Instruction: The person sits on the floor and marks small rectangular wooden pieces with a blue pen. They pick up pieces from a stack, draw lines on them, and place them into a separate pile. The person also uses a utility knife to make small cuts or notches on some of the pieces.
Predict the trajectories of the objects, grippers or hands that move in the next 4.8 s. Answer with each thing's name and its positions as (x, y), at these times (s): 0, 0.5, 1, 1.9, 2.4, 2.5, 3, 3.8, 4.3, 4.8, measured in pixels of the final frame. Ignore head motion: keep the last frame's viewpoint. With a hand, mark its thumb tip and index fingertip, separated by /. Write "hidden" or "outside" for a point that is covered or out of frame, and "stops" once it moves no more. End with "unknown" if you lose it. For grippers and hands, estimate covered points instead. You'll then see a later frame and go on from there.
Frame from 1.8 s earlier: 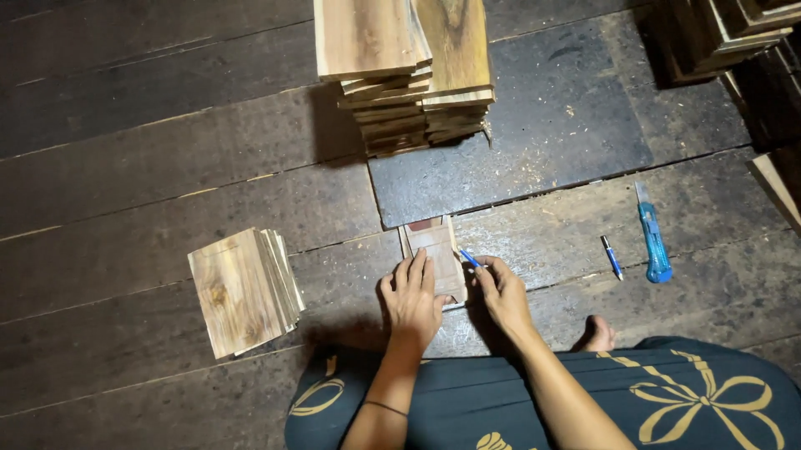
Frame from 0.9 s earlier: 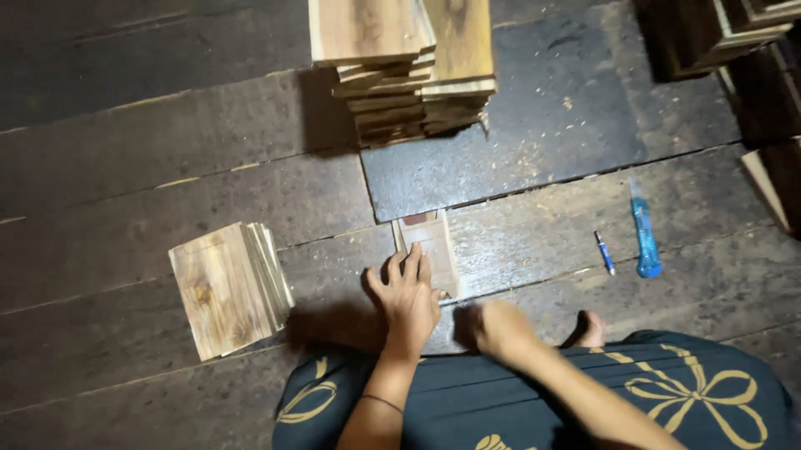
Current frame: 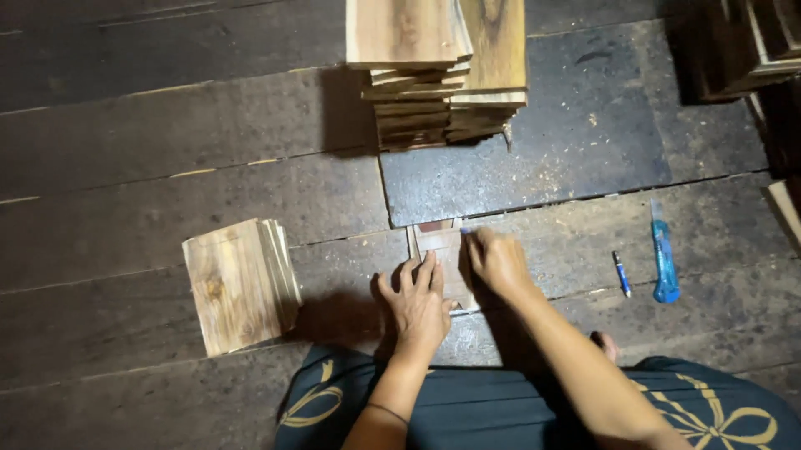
blue pen: (466, 233) (480, 309) (465, 222) (441, 308) (417, 244) hidden hidden hidden (432, 315) (485, 276)
left hand: (454, 304)/(439, 269) (448, 304)/(437, 270) (449, 303)/(438, 269) (416, 237)/(433, 249) (439, 252)/(439, 162) (439, 250)/(440, 160) (441, 250)/(445, 159) (441, 252)/(441, 163) (441, 250)/(446, 163) (438, 254)/(435, 245)
right hand: (472, 247)/(477, 248) (492, 316)/(492, 321) (472, 228)/(473, 228) (461, 337)/(457, 312) (406, 277)/(416, 267) (407, 272)/(416, 267) (421, 312)/(423, 314) (406, 280)/(410, 274) (430, 337)/(431, 319) (499, 293)/(495, 282)

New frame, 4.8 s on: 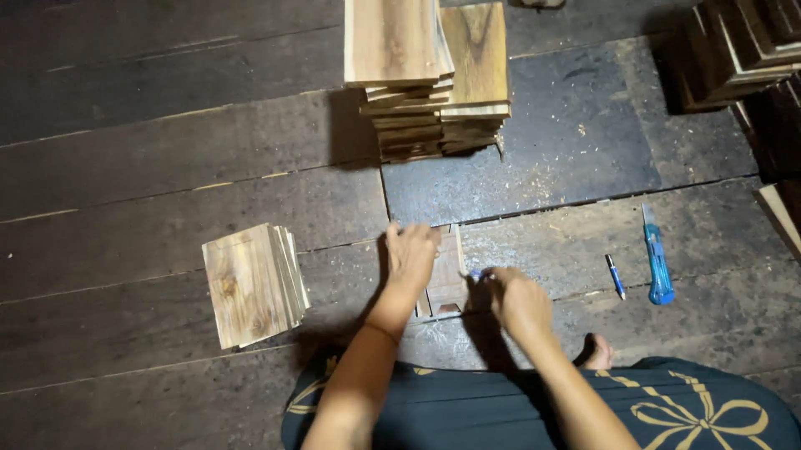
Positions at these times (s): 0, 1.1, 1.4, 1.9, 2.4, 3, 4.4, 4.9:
blue pen: (479, 275) hidden hidden hidden hidden (448, 308) (455, 306) (449, 308)
left hand: (436, 257)/(434, 249) (444, 299)/(435, 268) (441, 297)/(434, 266) (444, 299)/(435, 257) (440, 301)/(432, 266) (427, 295)/(436, 252) stops
right hand: (492, 291)/(489, 281) (434, 232)/(435, 236) (438, 235)/(436, 231) (455, 232)/(450, 227) (452, 238)/(452, 239) (462, 332)/(455, 307) (462, 330)/(458, 316) (460, 332)/(454, 320)

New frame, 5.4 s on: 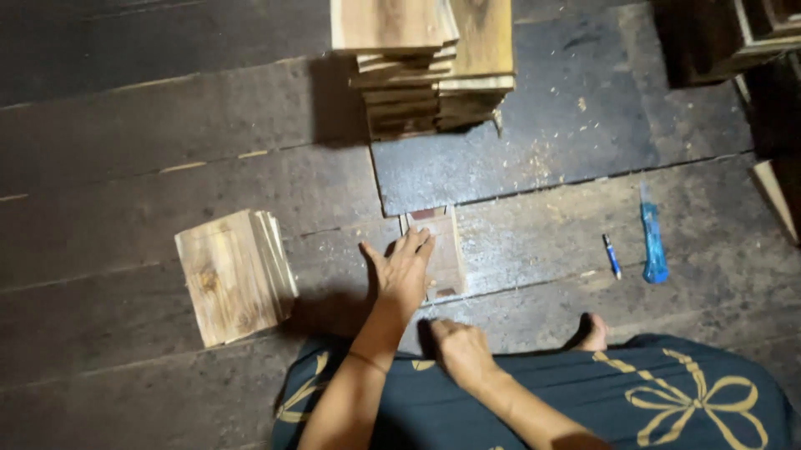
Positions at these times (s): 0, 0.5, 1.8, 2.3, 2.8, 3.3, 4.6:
blue pen: (444, 299) (442, 301) (412, 222) (433, 222) (459, 222) hidden (483, 262)
thin brown lined template: (439, 254) (440, 255) (438, 222) (432, 244) (437, 245) (441, 248) (487, 244)
left hand: (427, 283)/(432, 238) (428, 282)/(433, 241) (472, 246)/(451, 243) (485, 251)/(459, 248) (430, 265)/(443, 237) (430, 258)/(442, 236) (414, 286)/(401, 259)
right hand: (444, 343)/(438, 335) (459, 324)/(450, 307) (414, 373)/(413, 366) (447, 373)/(445, 370) (464, 229)/(458, 221) (468, 328)/(466, 325) (473, 277)/(476, 251)

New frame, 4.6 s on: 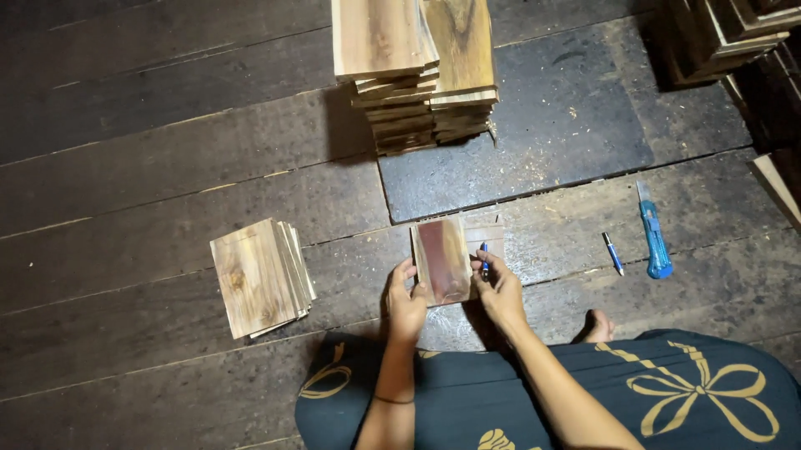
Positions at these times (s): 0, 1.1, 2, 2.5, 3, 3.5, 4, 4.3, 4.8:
blue pen: (484, 261) (502, 280) (498, 284) hidden hidden hidden hidden (540, 106) (494, 304)
wooden piece with red stripe: (441, 261) (243, 285) (238, 278) (250, 280) stops
yellowish wooden piece with dark grain: (459, 41) (459, 41) (459, 41) (459, 41) (459, 41) (461, 34) (468, 32) (507, 35) (445, 282)
left hand: (420, 285)/(408, 260) (304, 310)/(215, 292) (281, 290)/(212, 303) (326, 288)/(272, 291) (408, 283)/(394, 265) (408, 278)/(401, 264) (409, 278)/(403, 265) (408, 276)/(400, 263) (430, 280)/(435, 278)
right hand: (475, 275)/(477, 251) (496, 281)/(494, 270) (487, 286)/(486, 275) (506, 248)/(494, 246) (436, 106)/(493, 62) (459, 78)/(484, 55) (446, 81)/(494, 52) (526, 61)/(523, 67) (461, 314)/(476, 286)

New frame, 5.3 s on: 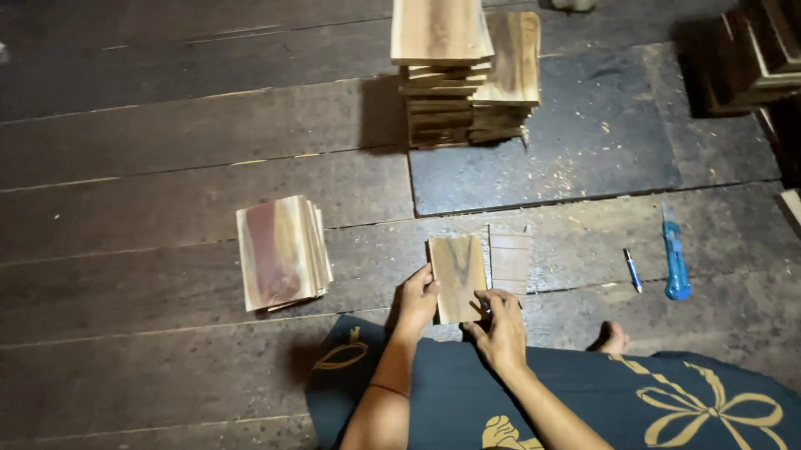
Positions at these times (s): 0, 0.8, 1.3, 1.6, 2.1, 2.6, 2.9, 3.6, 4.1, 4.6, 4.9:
blue pen: (486, 307) hidden hidden (532, 272) (481, 276) (485, 283) (489, 281) (497, 277) (509, 283) (459, 292) (479, 307)
thin brown lined template: (509, 261) (509, 261) (514, 247) (519, 250) (462, 250) stops
yellowish wooden piece with dark grain: (458, 279) (460, 254) stops
left hand: (437, 281)/(433, 262) (459, 302)/(435, 254) (458, 300)/(440, 253) (457, 302)/(438, 253) (440, 279)/(435, 254) (458, 296)/(446, 251) (458, 293)/(444, 250) (461, 292)/(446, 250) (476, 291)/(483, 275) (448, 286)/(455, 287) (478, 295)/(485, 292)
right hand: (467, 325)/(479, 295) (466, 299)/(478, 279) (499, 286)/(522, 266) (505, 281)/(535, 260) (453, 284)/(479, 262) (467, 286)/(482, 267) (466, 285)/(482, 266) (486, 284)/(479, 266) (519, 274)/(504, 263) (557, 284)/(564, 268) (661, 260)/(692, 244)

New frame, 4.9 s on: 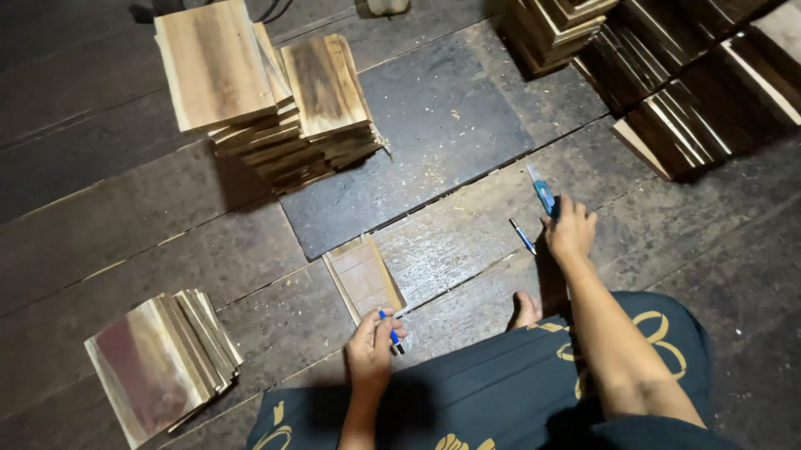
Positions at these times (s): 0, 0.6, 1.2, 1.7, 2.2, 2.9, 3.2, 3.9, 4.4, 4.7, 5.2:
blue pen: (390, 331) (386, 338) hidden hidden (385, 324) hidden hidden hidden (368, 337) (380, 317) hidden
blue utility knife: (547, 200) (463, 293) (407, 346) (430, 330) (424, 330) (417, 331) (423, 326) (434, 321) (423, 324) (417, 326) (407, 329)
left hand: (385, 321)/(392, 313) (383, 327)/(389, 311) (381, 338)/(392, 342) (392, 335)/(402, 353) (380, 332)/(386, 313) (384, 333)/(396, 345) (387, 334)/(396, 352) (387, 334)/(395, 355) (359, 348)/(372, 324) (376, 325)/(381, 309) (381, 326)/(392, 325)
right hand: (544, 216)/(563, 194) (457, 299)/(449, 294) (402, 340)/(392, 305) (409, 335)/(394, 311) (435, 292)/(426, 266) (396, 334)/(386, 307) (403, 331)/(390, 305) (411, 327)/(394, 306) (490, 257)/(487, 253) (428, 304)/(420, 277) (392, 327)/(384, 304)

